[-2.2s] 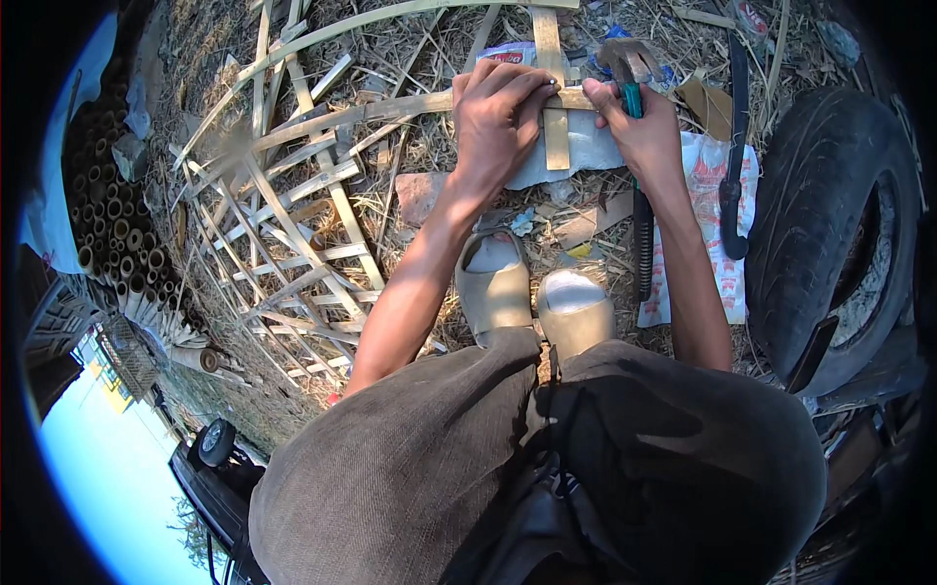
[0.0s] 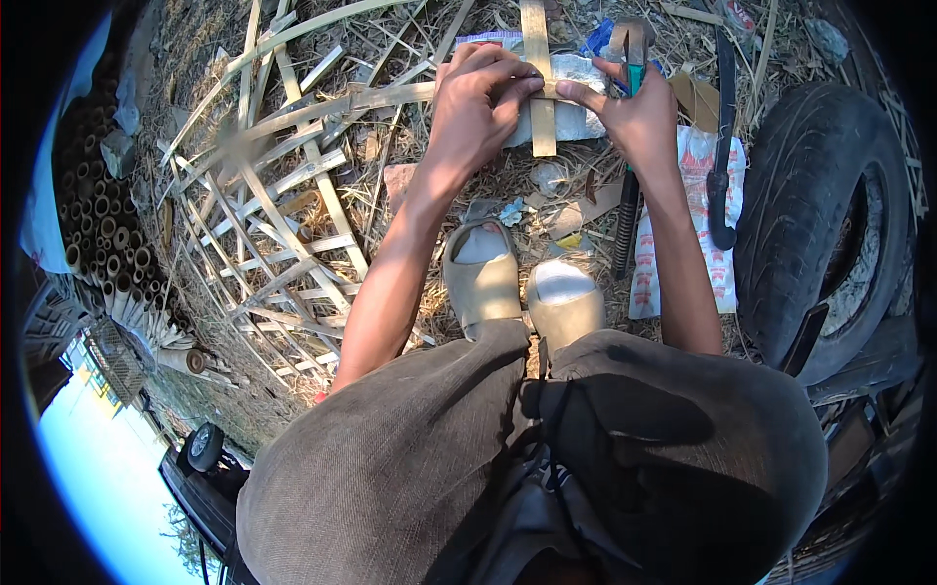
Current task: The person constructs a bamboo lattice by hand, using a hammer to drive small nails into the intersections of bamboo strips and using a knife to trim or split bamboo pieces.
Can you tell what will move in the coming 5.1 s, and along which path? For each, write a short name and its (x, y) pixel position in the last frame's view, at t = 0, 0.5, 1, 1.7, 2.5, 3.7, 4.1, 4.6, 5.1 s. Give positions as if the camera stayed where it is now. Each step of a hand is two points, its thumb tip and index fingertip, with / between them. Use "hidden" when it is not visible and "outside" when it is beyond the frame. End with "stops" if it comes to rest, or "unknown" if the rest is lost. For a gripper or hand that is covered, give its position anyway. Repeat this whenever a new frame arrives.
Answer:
claw hammer with green and black handle: (634, 123) (636, 125) (635, 121) (630, 124) (592, 256) (525, 287) (517, 285) (519, 269) (482, 266)
left hand: (531, 87)/(533, 72) (533, 93)/(540, 77) (537, 86)/(542, 72) (569, 225)/(570, 206) (618, 247)/(619, 246) (551, 293)/(543, 302) (533, 287)/(541, 296) (533, 264)/(531, 270) (520, 262)/(512, 264)
right hand: (560, 88)/(607, 72) (562, 88)/(609, 69) (555, 81)/(603, 67) (555, 83)/(598, 71) (667, 210)/(657, 187) (613, 153)/(625, 152) (640, 173)/(640, 169) (706, 194)/(699, 179) (711, 175)/(728, 176)

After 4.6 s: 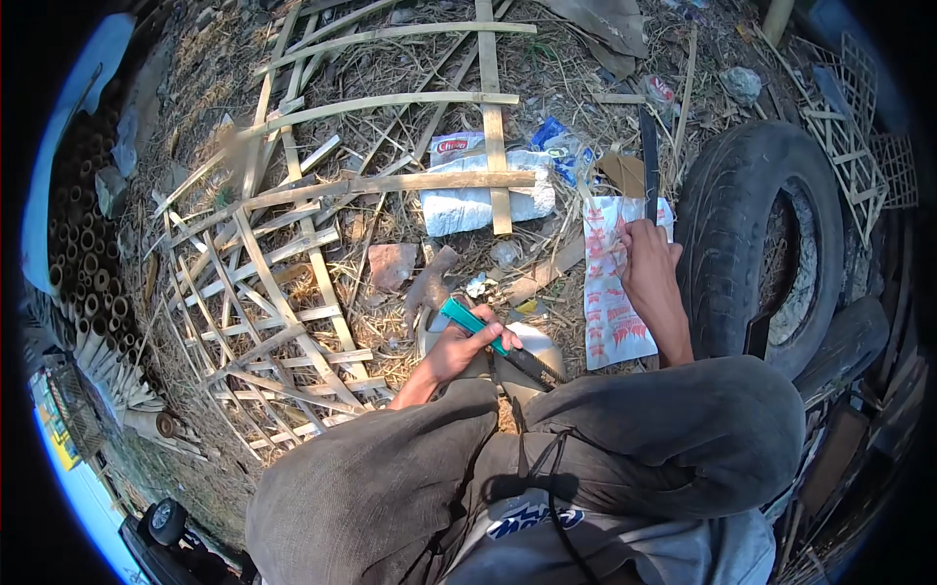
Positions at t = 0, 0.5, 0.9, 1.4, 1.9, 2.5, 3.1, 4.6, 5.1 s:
claw hammer with green and black handle: (485, 332) (460, 310) (307, 81) (447, 146) (445, 147) (432, 190) (441, 196) (440, 184) (446, 182)
small metal nail: hidden hidden hidden hidden hidden hidden hidden (509, 171) (485, 141)
left hand: (496, 326)/(494, 332) (490, 301)/(482, 310) (404, 38)/(366, 95) (514, 97)/(488, 159) (500, 92)/(481, 154) (453, 105)/(451, 144) (483, 120)/(481, 161) (477, 119)/(468, 142) (490, 123)/(476, 157)
right hand: (636, 246)/(628, 235) (632, 226)/(647, 224) (515, 108)/(531, 120) (500, 185)/(512, 187) (523, 181)/(523, 182) (544, 170)/(546, 158) (530, 175)/(540, 167) (518, 178)/(524, 156) (492, 138)/(486, 130)

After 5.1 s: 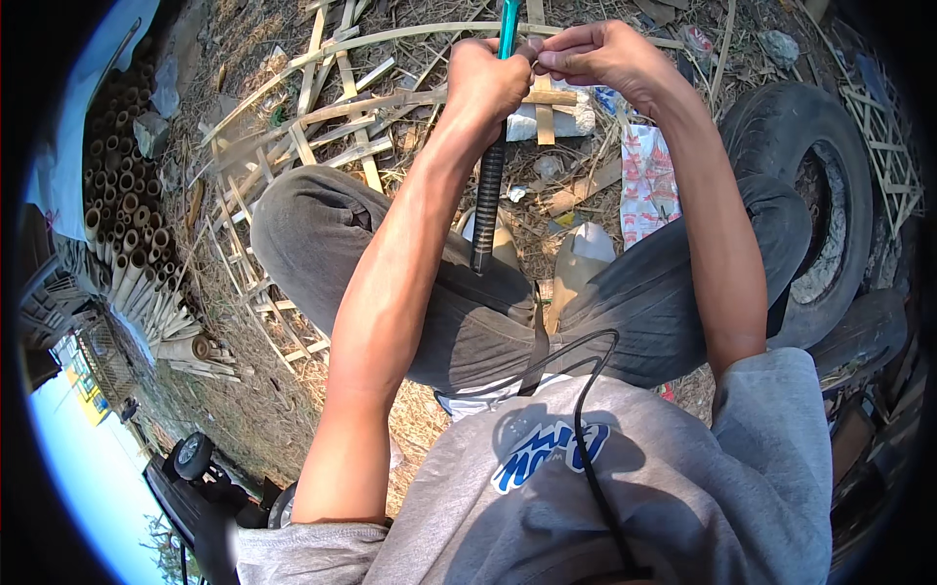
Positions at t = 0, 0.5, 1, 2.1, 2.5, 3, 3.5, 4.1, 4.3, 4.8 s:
claw hammer with green and black handle: (499, 91) (495, 87) (488, 85) (513, 93) (518, 91) (526, 86) (531, 84) (556, 81) (575, 67) (586, 66)
small metal nail: (534, 60) (537, 48) hidden hidden hidden hidden hidden hidden (535, 29) (548, 23)
left hand: (539, 45)/(527, 72) (535, 41)/(520, 66) (530, 36)/(513, 62) (548, 38)/(534, 63) (520, 29)/(535, 56) (511, 32)/(521, 50) (513, 31)/(521, 45) (541, 47)/(553, 37) (541, 35)/(566, 28) (551, 25)/(562, 28)
right hand: (541, 57)/(536, 52) (553, 53)/(547, 24) (563, 20)/(552, 8) (563, 31)/(559, 28) (536, 58)/(530, 59) (530, 53)/(524, 57) (524, 46)/(527, 50) (528, 42)/(526, 48) (539, 32)/(542, 27) (548, 16)/(548, 12)

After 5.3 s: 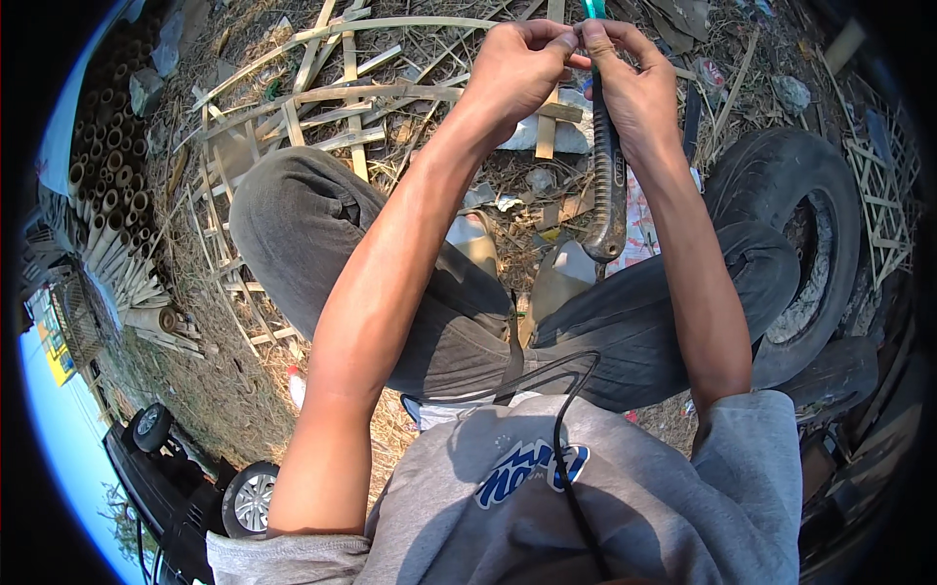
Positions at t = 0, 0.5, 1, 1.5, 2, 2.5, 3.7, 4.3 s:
claw hammer with green and black handle: (603, 82) (612, 82) (693, 51) (699, 187) (648, 201) (649, 199) (622, 174) (603, 165)
small metal nail: (578, 32) (590, 30) (572, 82) (559, 120) (553, 102) stops
left hand: (585, 38)/(588, 41) (594, 41)/(594, 12) (560, 17)/outside (555, 128)/(545, 104) (540, 102)/(546, 94) (541, 103)/(546, 98) (551, 107)/(552, 100) (553, 111)/(551, 105)
right hand: (585, 24)/(579, 25) (591, 26)/(583, 31) outside (674, 135)/(681, 173) (645, 183)/(630, 211) (646, 180)/(632, 205) (610, 158)/(604, 174) (596, 154)/(595, 169)

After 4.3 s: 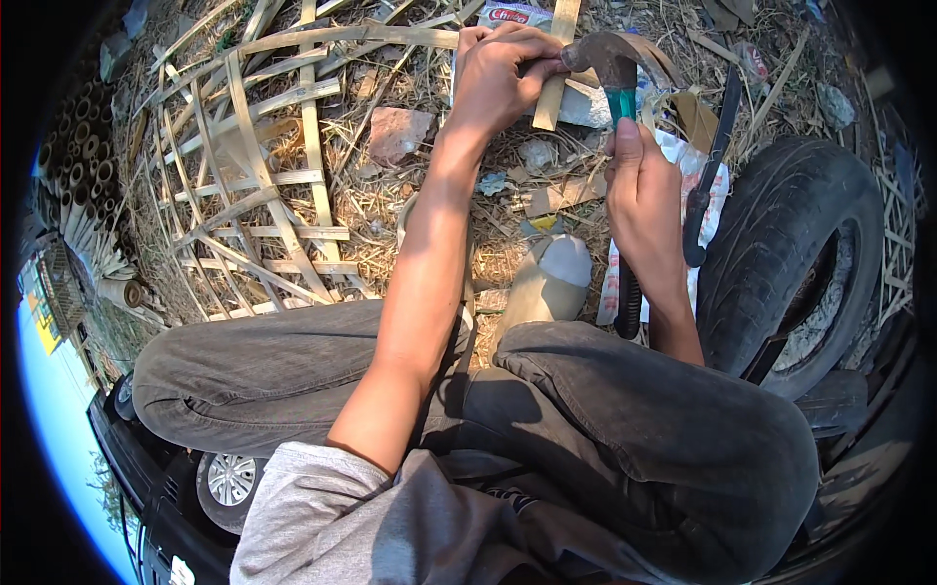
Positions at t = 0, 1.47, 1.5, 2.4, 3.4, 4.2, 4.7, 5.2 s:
claw hammer with green and black handle: (627, 146) (620, 147) (620, 148) (624, 148) (625, 146) (629, 143) (657, 135) (642, 125)
left hand: (564, 66)/(562, 59) (561, 65)/(565, 46) (562, 65)/(565, 46) (559, 64)/(560, 53) (556, 64)/(559, 51) (572, 67)/(573, 47) (551, 60)/(547, 17) (574, 62)/(568, 15)
right hand: (619, 130)/(614, 148) (615, 127)/(606, 154) (615, 127)/(606, 153) (620, 130)/(608, 161) (613, 128)/(614, 148) (621, 116)/(622, 147) (649, 114)/(638, 145) (630, 103)/(634, 133)

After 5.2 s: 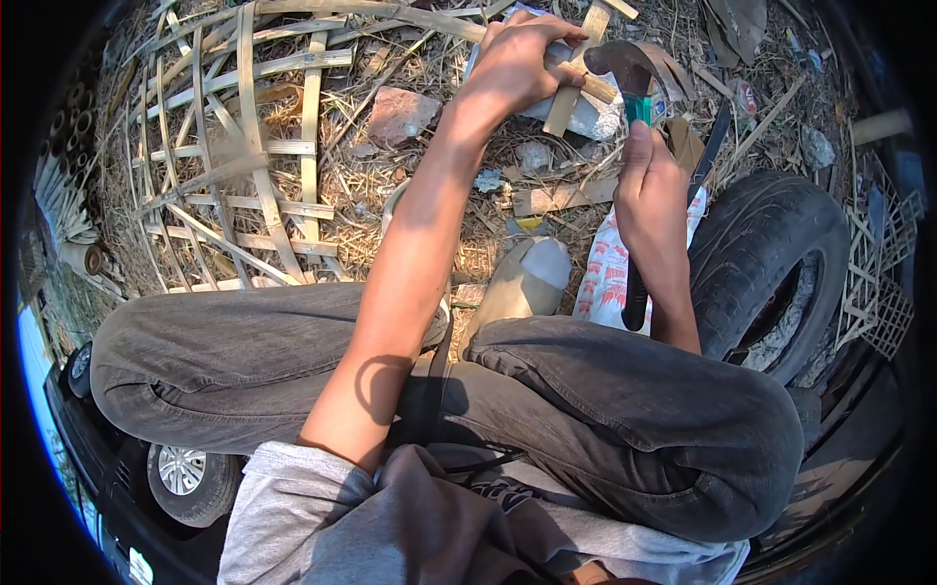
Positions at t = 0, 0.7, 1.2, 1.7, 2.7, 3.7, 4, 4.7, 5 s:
claw hammer with green and black handle: (638, 146) (667, 149) (634, 145) (643, 157) (660, 159) (705, 158) (660, 153) (699, 151) (619, 166)
left hand: (579, 78)/(583, 34) (574, 81)/(576, 37) (572, 77)/(573, 36) (560, 78)/(560, 42) (536, 12)/(520, 21) (525, 15)/(510, 20) (537, 12)/(519, 15) (529, 19)/(511, 25) (542, 16)/(526, 22)
right hand: (633, 125)/(629, 152) (662, 130)/(645, 158) (626, 124)/(626, 155) (637, 139)/(627, 163) (661, 139)/(635, 166) (712, 138)/(668, 168) (660, 121)/(641, 168) (694, 129)/(664, 158) (606, 142)/(610, 173)

